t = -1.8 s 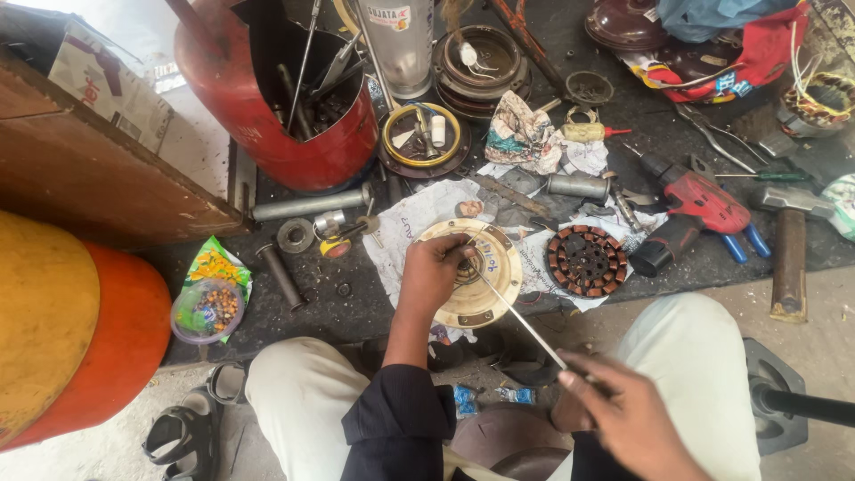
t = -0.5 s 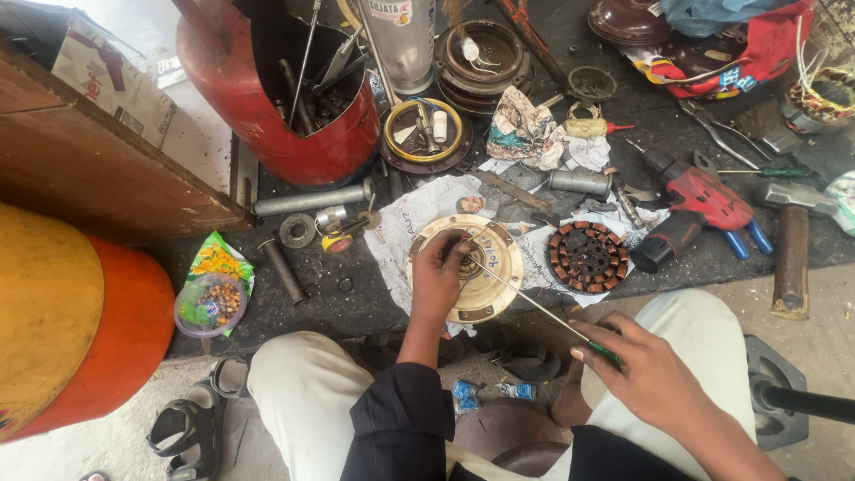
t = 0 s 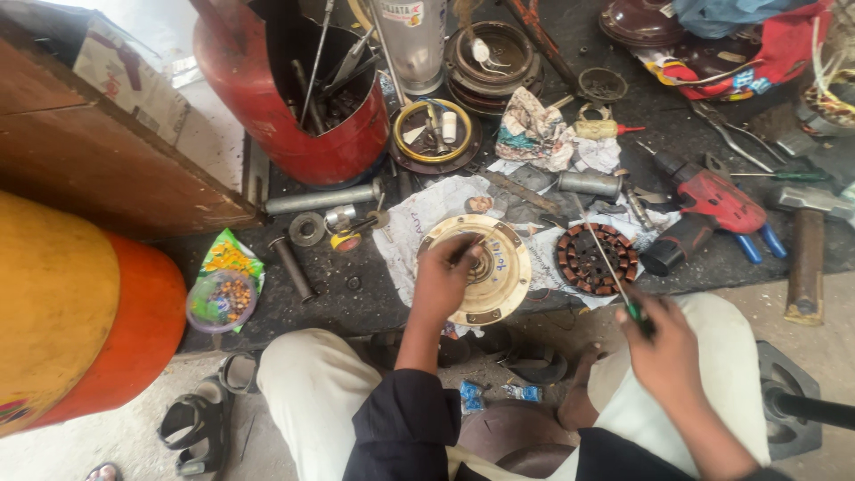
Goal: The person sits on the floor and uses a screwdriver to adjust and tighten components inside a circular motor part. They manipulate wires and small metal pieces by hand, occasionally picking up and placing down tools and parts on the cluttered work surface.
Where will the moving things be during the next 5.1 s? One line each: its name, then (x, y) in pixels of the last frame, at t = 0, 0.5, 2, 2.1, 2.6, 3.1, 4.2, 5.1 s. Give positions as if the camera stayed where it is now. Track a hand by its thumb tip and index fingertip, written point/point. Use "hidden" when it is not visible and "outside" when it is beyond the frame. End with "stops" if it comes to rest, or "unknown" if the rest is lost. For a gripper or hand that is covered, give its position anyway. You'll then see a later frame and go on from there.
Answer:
green-handled long screwdriver: (615, 273) (547, 214) stops
right hand: (618, 314)/(629, 286) (508, 307)/(488, 286) (485, 269)/(483, 260) (484, 266)/(481, 260) (478, 281)/(486, 265) (486, 269)/(488, 258) (479, 274)/(482, 272) (479, 267)/(482, 260)

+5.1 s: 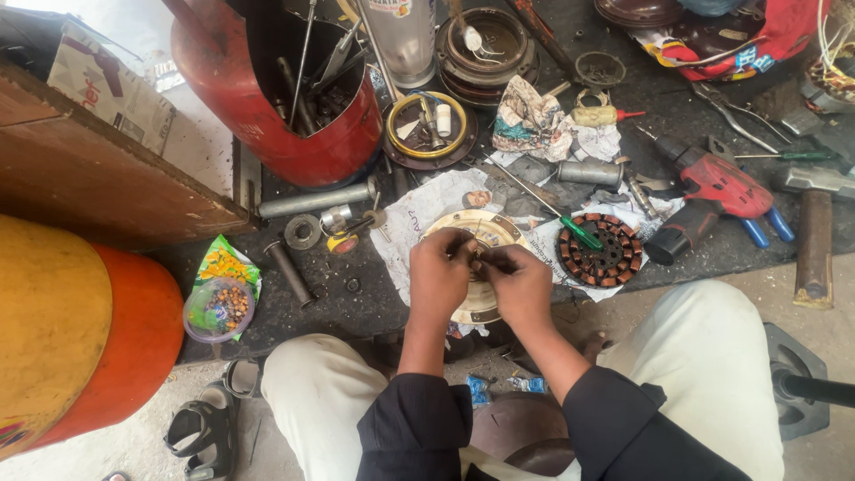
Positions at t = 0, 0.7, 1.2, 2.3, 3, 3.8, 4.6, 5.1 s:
silver capacitor with wires and mounting collar: (337, 218) (337, 218) (337, 218) (311, 202) (537, 226) (518, 210) (536, 199) (509, 208)
left hand: (471, 246)/(470, 241) (468, 233)/(469, 231) (321, 244)/(309, 233) (338, 209)/(299, 202) (474, 253)/(464, 227) (492, 244)/(496, 227) stops
right hand: (480, 262)/(482, 254) (496, 261)/(488, 256) (548, 311)/(549, 299) (549, 322)/(548, 304) (554, 235)/(539, 222) (534, 217)/(531, 208) (548, 209)/(545, 198) (526, 216)/(525, 203)

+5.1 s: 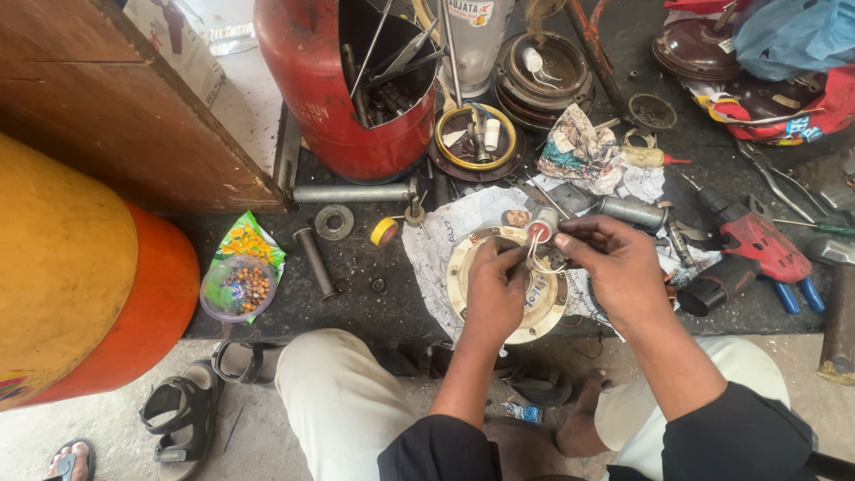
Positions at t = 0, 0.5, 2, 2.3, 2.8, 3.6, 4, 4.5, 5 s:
green-handled long screwdriver: (558, 208) (558, 208) (558, 208) (558, 208) (586, 235) (613, 311) (507, 386) stops
silver capacitor with wires and mounting collar: (541, 231) (514, 234) (495, 260) (494, 267) (495, 269) (490, 266) (491, 267) stops
left hand: (526, 265)/(531, 247) (515, 275)/(519, 263) (501, 271)/(495, 245) (485, 278)/(489, 244) (496, 283)/(507, 247) (489, 259)/(493, 244) (483, 254)/(487, 239) (491, 262)/(491, 244) (512, 386)/(501, 386)
right hand: (560, 242)/(560, 230) (530, 252)/(532, 239) (525, 289)/(522, 252) (529, 290)/(531, 254) (603, 263)/(601, 240) (582, 336)/(607, 296) (582, 310)/(605, 272) (543, 372)/(541, 360) (521, 410)/(514, 394)

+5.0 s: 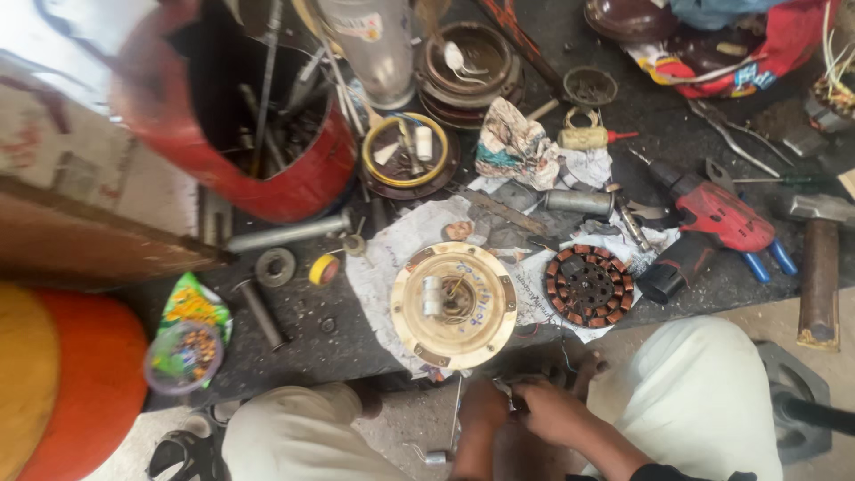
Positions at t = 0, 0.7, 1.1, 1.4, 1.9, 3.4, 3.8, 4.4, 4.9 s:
green-handled long screwdriver: (457, 405) hidden hidden hidden (518, 456) (556, 392) (537, 401) (531, 385) (530, 382)
round cream fan motor housing: (453, 305) (453, 305) (453, 305) (453, 305) (453, 305) (450, 287) stops
silver capacitor with wires and mounting collar: (432, 295) (432, 295) (432, 295) (432, 295) (432, 295) (439, 293) (435, 289) (432, 289) (427, 264)
left hand: (503, 385)/(494, 386) (487, 359)/(478, 364) (509, 363)/(498, 369) (516, 396)/(503, 401) (581, 441)/(567, 434) (445, 268)/(441, 248) (436, 268)/(433, 251) (437, 270)/(431, 252) (429, 262)/(420, 248)
right hand: (515, 410)/(506, 394) (522, 438)/(502, 407) (534, 436)/(507, 401) (535, 437)/(503, 397) (581, 390)/(546, 416) (557, 396)/(555, 366) (535, 417)/(533, 385) (537, 408)/(531, 376) (540, 406)/(536, 373)

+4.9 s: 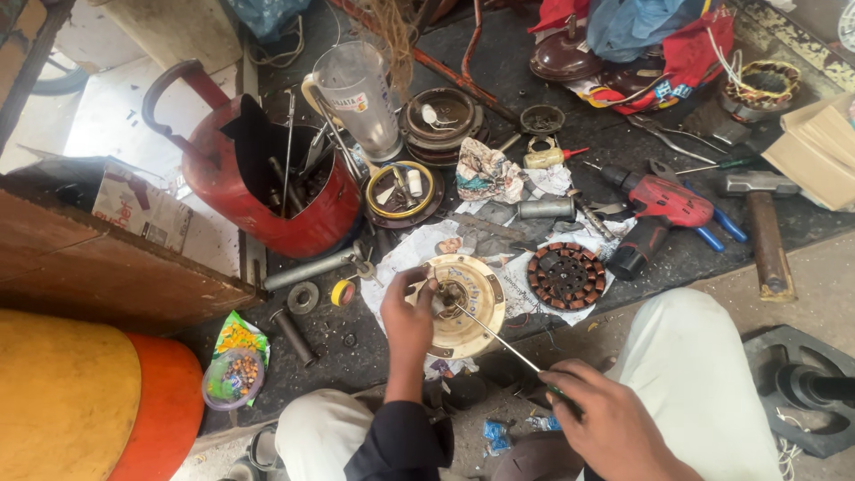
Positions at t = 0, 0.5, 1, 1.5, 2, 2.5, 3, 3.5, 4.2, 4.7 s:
green-handled long screwdriver: (518, 355) (528, 356) (533, 359) (536, 354) (537, 355) (538, 338) (543, 322) (540, 337) (547, 320) (542, 316)
left hand: (434, 284)/(425, 274) (449, 294)/(441, 278) (453, 287)/(447, 282) (455, 289)/(448, 287) (457, 294)/(450, 283) (446, 299)/(446, 281) (453, 296)/(450, 274) (444, 296)/(453, 275) stops
right hand: (551, 402)/(544, 372) (560, 399)/(555, 372) (568, 405)/(561, 377) (566, 392)/(563, 365) (566, 394)/(560, 363) (569, 371)/(571, 352) (578, 348)/(568, 325) (565, 364)/(569, 342) (570, 333)/(570, 325) (583, 338)/(569, 316)

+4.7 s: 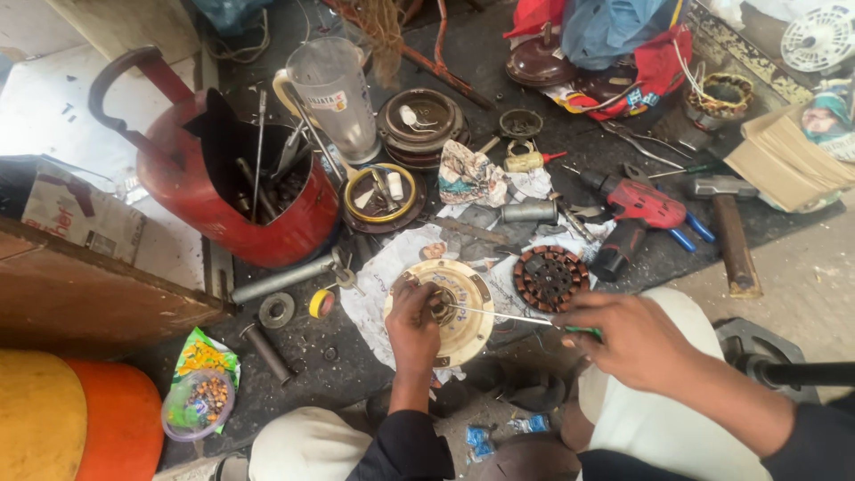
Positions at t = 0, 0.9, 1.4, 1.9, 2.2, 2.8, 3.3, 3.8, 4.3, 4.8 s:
green-handled long screwdriver: (526, 319) (527, 319) (501, 266) (497, 262) (472, 256) (537, 318) (534, 340) (529, 289) (506, 277) (514, 336)
left hand: (425, 305)/(433, 286) (425, 311)/(436, 286) (422, 312)/(433, 285) (426, 305)/(436, 281) (432, 305)/(445, 283) (426, 306)/(422, 292) (437, 323)/(429, 288) (426, 323)/(433, 284) (420, 318)/(432, 281) (422, 317)/(440, 283)
right hand: (568, 340)/(553, 318) (565, 340)/(558, 321) (553, 256)/(534, 246) (547, 255)/(537, 246) (510, 233)/(499, 230) (587, 347)/(573, 321) (570, 373)/(557, 346) (592, 302)/(557, 292) (564, 296)/(536, 274) (549, 364)/(528, 332)

